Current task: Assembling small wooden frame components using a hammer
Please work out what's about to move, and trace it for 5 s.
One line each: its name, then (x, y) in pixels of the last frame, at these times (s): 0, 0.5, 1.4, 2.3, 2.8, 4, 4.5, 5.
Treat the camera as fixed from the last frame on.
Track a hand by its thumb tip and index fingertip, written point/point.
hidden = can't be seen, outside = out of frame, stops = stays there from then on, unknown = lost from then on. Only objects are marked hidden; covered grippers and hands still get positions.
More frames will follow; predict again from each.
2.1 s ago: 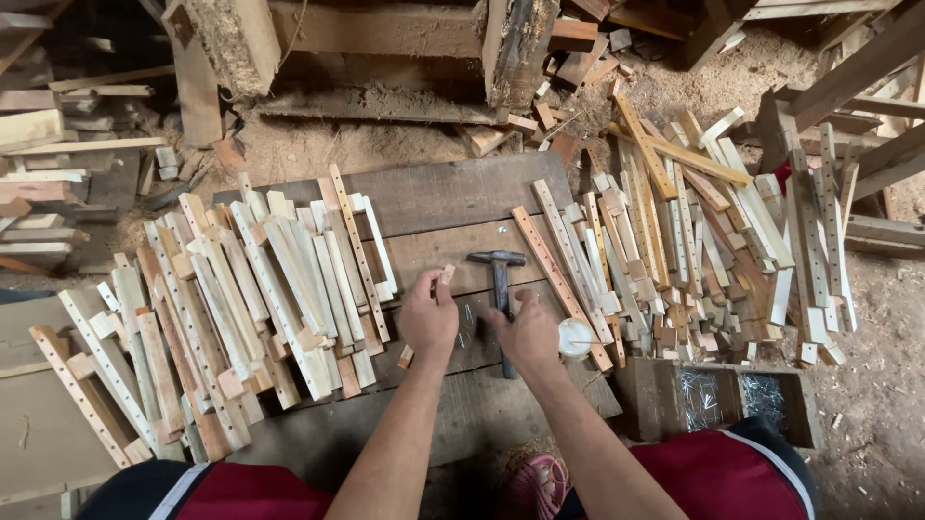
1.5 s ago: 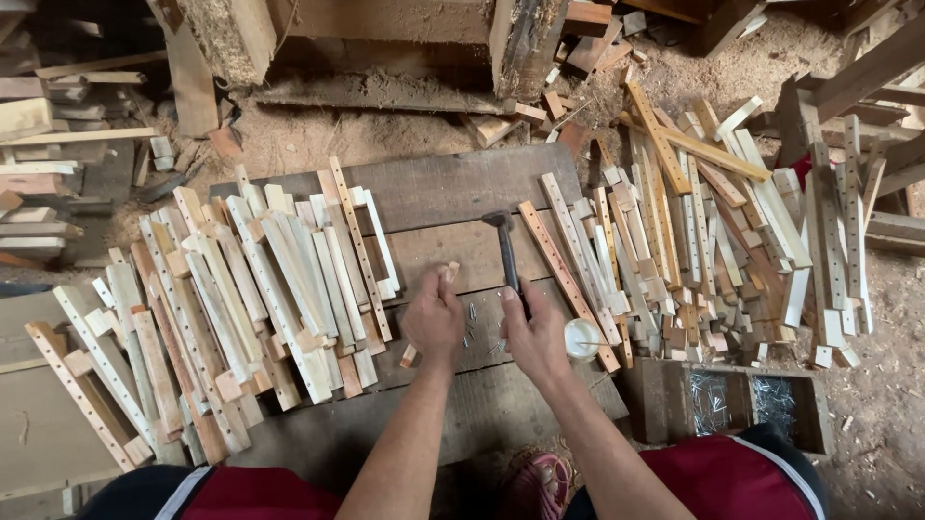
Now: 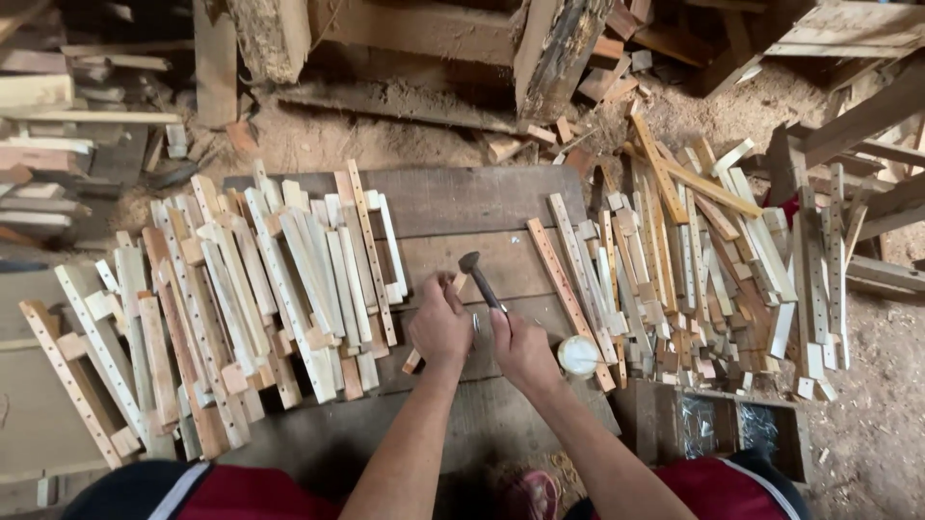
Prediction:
metal hammer: (484, 287) (489, 298) (514, 284) stops
left hand: (450, 288)/(447, 282) (452, 287)/(449, 279) (458, 301)/(449, 294) (462, 301)/(450, 286) (500, 314)/(503, 317) (495, 307)/(497, 308) (495, 312)/(497, 311) (455, 295)/(464, 297)
right hand: (495, 312)/(500, 333) (495, 328)/(500, 341) (500, 326)/(501, 319) (484, 330)/(481, 329) (504, 327)/(501, 337) (497, 317)/(497, 310) (500, 307)/(499, 306) (500, 304)/(509, 297)

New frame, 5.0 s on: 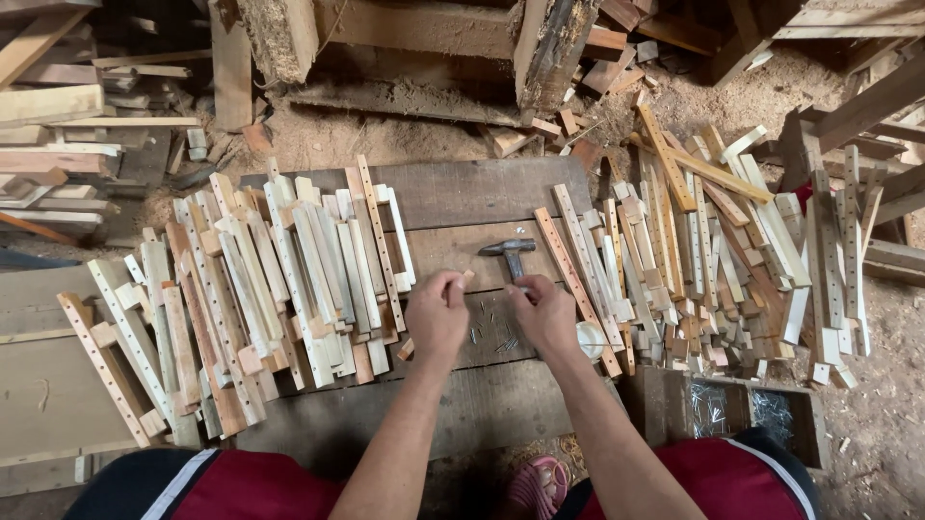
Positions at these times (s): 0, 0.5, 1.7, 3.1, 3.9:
metal hammer: (515, 266) (516, 267) (485, 304) (481, 301) (522, 293)
left hand: (458, 282)/(466, 284) (459, 285)/(463, 283) (459, 287)/(462, 284) (458, 298)/(450, 276) (445, 277)/(424, 266)
right hand: (503, 292)/(513, 284) (512, 289)/(530, 293) (498, 330)/(504, 343) (491, 321)/(503, 337) (524, 327)/(532, 313)

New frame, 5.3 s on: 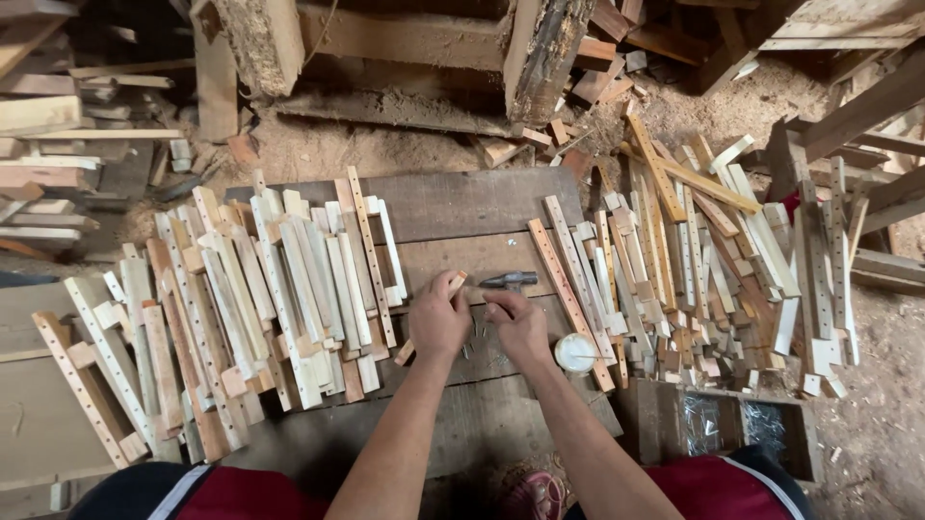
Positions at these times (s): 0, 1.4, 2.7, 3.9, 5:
metal hammer: (510, 292) (486, 282) (482, 286) (476, 280) (504, 297)
right hand: (492, 308)/(485, 296) (494, 310)/(490, 311) (481, 317)/(486, 330) (477, 304)/(486, 324) (466, 344)/(473, 348)

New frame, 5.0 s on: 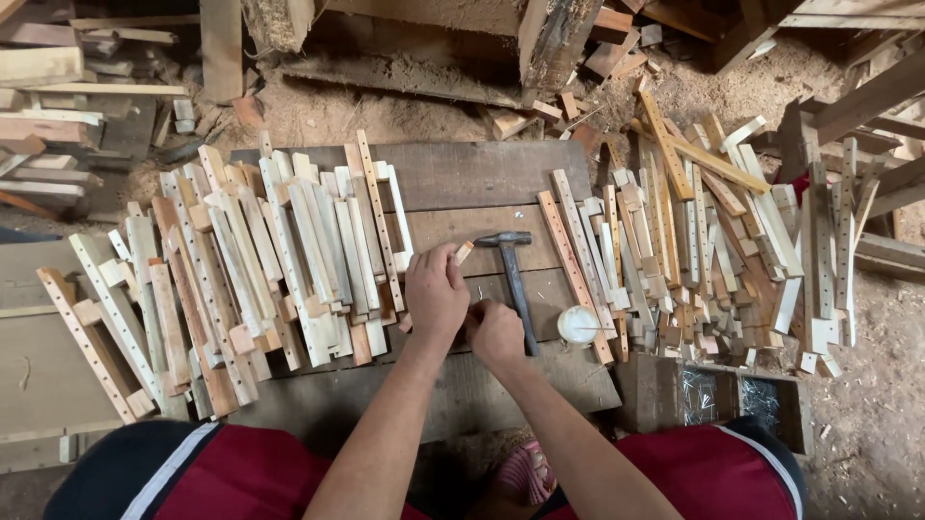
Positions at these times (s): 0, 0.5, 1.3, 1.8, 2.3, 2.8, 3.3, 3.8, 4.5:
metal hammer: (513, 274) (513, 274) (513, 274) (510, 268) (516, 250) (495, 277) (492, 273) (503, 278) (480, 274)
left hand: (454, 263)/(456, 250) (502, 302)/(503, 302) (494, 299)/(496, 297) (459, 260)/(463, 256) (460, 262)/(465, 252) (464, 259)/(463, 259) (462, 257)/(463, 259) (456, 262)/(457, 246) (456, 265)/(455, 247)
right hand: (469, 318)/(476, 321) (509, 291)/(508, 291) (499, 300)/(502, 284) (501, 298)/(523, 301) (513, 292)/(510, 287) (503, 305)/(496, 319) (502, 304)/(495, 321) (505, 309)/(493, 321) (482, 295)/(488, 319)

